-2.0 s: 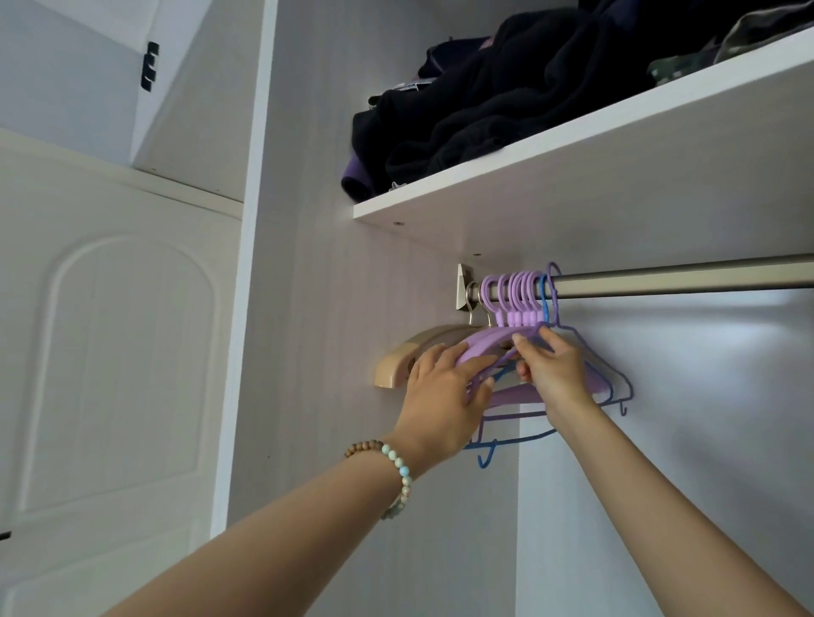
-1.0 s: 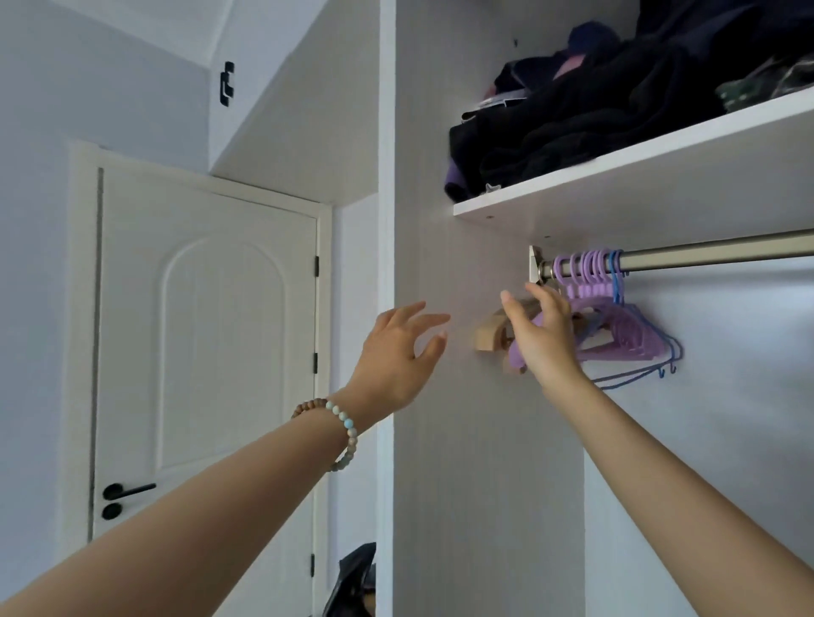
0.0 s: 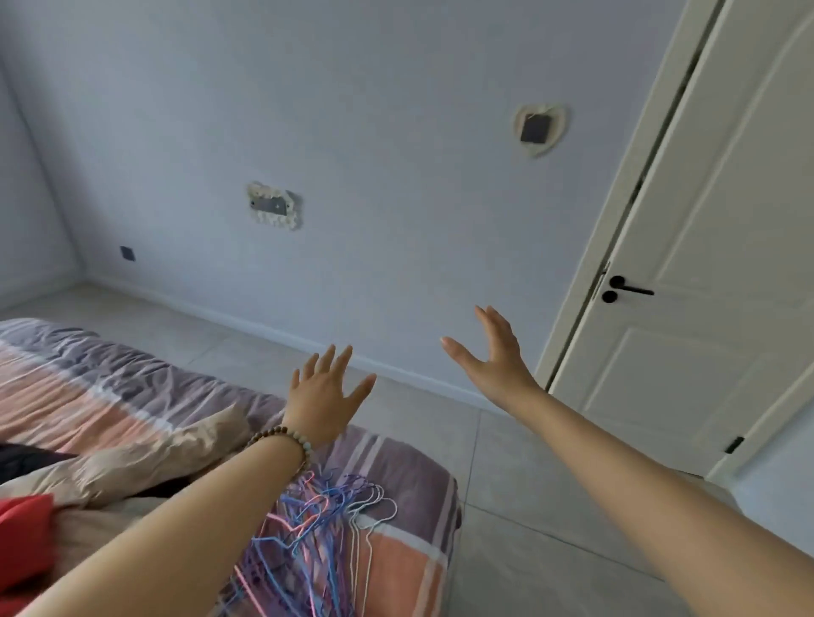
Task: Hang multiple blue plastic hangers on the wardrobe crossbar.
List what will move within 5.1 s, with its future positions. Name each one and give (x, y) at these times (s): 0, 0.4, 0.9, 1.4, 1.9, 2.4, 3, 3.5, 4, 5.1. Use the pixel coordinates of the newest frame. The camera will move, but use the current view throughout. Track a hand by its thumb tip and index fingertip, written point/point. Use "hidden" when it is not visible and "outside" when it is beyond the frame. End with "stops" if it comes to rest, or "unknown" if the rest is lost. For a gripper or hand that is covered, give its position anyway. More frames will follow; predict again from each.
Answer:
thin blue plastic hanger: hidden (257, 574) (257, 574) (249, 593) (295, 458) (606, 326) hidden hidden hidden hidden
left hand: (370, 374)/(349, 342) (259, 511)/(235, 490) (254, 604)/(228, 610) outside (281, 463)/(292, 469) (478, 297)/(498, 356) unknown
right hand: (443, 336)/(475, 302) (321, 485)/(347, 455) (302, 598)/(321, 579) (301, 600)/(306, 596) (340, 460)/(329, 456) (530, 293)/(530, 296) unknown

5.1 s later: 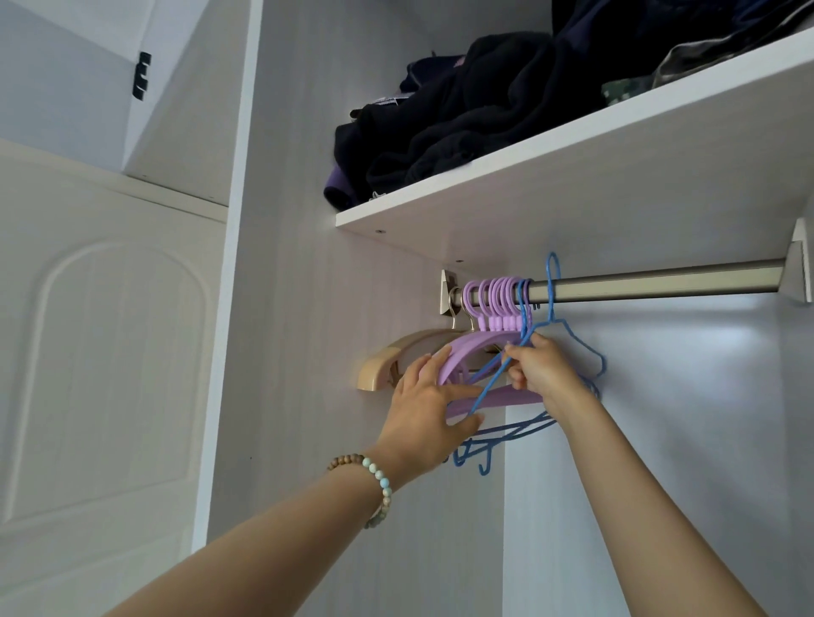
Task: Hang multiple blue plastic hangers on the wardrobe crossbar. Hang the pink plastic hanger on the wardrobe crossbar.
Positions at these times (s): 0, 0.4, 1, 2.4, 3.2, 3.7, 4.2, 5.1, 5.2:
thin blue plastic hanger: (541, 379) (528, 392) stops
left hand: (482, 411)/(488, 380) (462, 413)/(473, 389) (226, 376)/(250, 352) unknown
right hand: (507, 351)/(503, 343) (489, 361)/(485, 365) (319, 319)/(354, 288) unknown

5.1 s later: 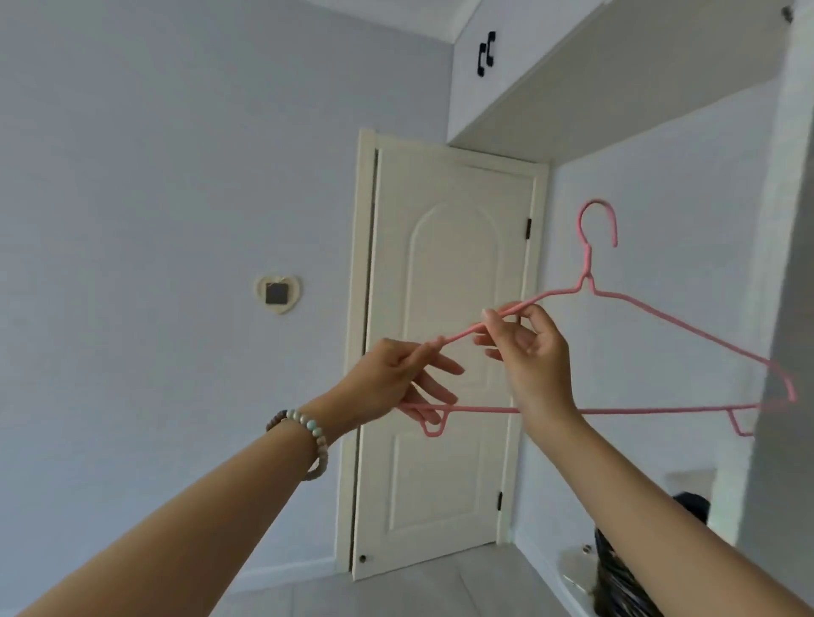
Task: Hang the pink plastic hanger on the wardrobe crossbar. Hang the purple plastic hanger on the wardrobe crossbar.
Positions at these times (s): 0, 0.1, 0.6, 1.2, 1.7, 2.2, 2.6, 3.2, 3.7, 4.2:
thin pink plastic hanger: (591, 349) (694, 338) outside outside outside outside outside stops
left hand: (443, 340)/(459, 374) (518, 326)/(531, 361) outside outside outside outside outside (484, 340)/(457, 319) (67, 599)/(50, 574) outside
right hand: (488, 309)/(494, 312) (569, 293)/(572, 298) outside outside outside outside outside (545, 324)/(552, 290) (164, 528)/(205, 477) outside

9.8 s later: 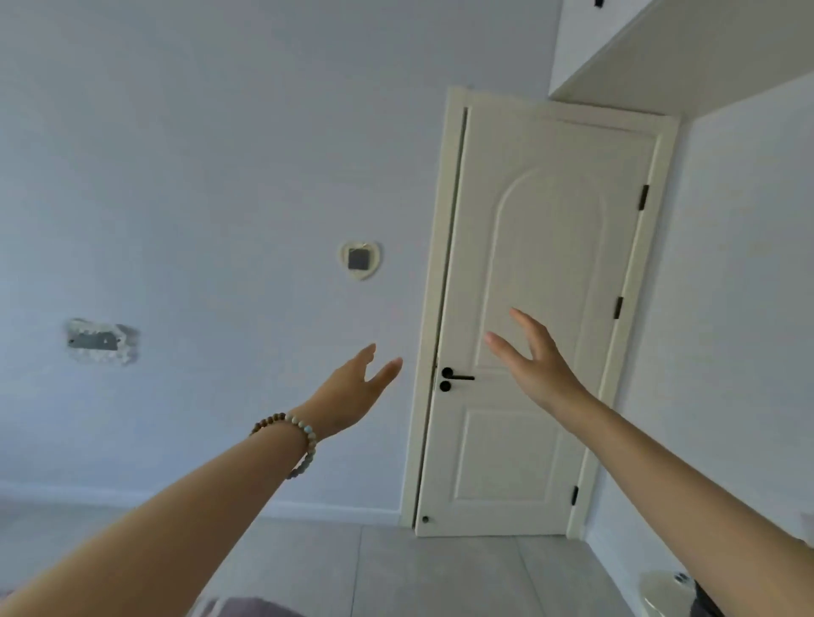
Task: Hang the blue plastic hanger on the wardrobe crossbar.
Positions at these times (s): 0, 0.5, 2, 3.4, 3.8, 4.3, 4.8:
blue plastic hanger with bowed bar: hidden outside outside (573, 390) outside hidden hidden
left hand: (400, 358)/(376, 340) (84, 575)/(69, 557) outside (415, 337)/(434, 367) outside outside outside
right hand: (486, 330)/(508, 302) (184, 514)/(222, 477) outside (463, 302)/(469, 307) outside outside outside

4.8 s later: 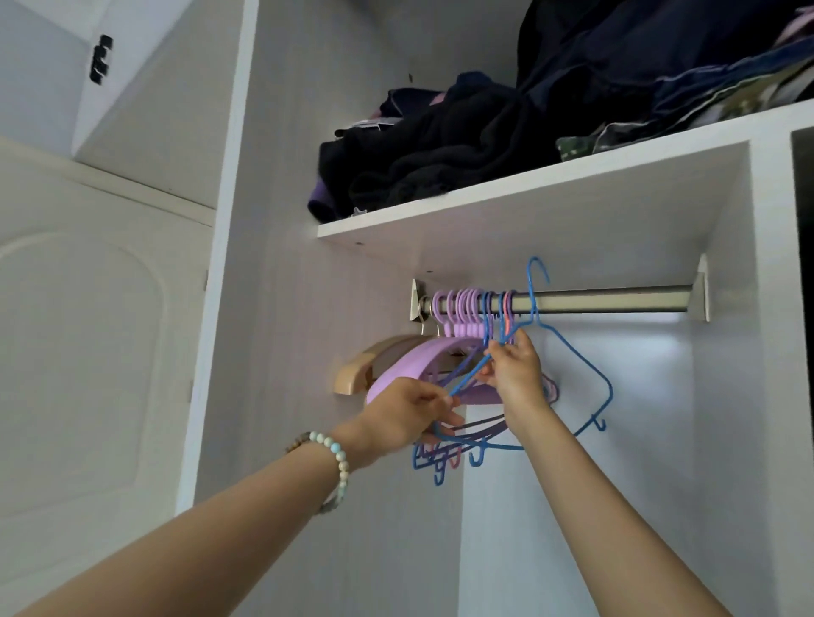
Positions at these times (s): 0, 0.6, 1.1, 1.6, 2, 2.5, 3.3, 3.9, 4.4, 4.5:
blue plastic hanger with bowed bar: (528, 382) (503, 408) (488, 413) hidden hidden hidden hidden hidden hidden hidden
left hand: (450, 398)/(458, 410) (440, 428)/(443, 434) (285, 375)/(295, 361) outside unknown
right hand: (491, 343)/(499, 327) (466, 370)/(478, 362) (356, 331)/(407, 305) outside unknown

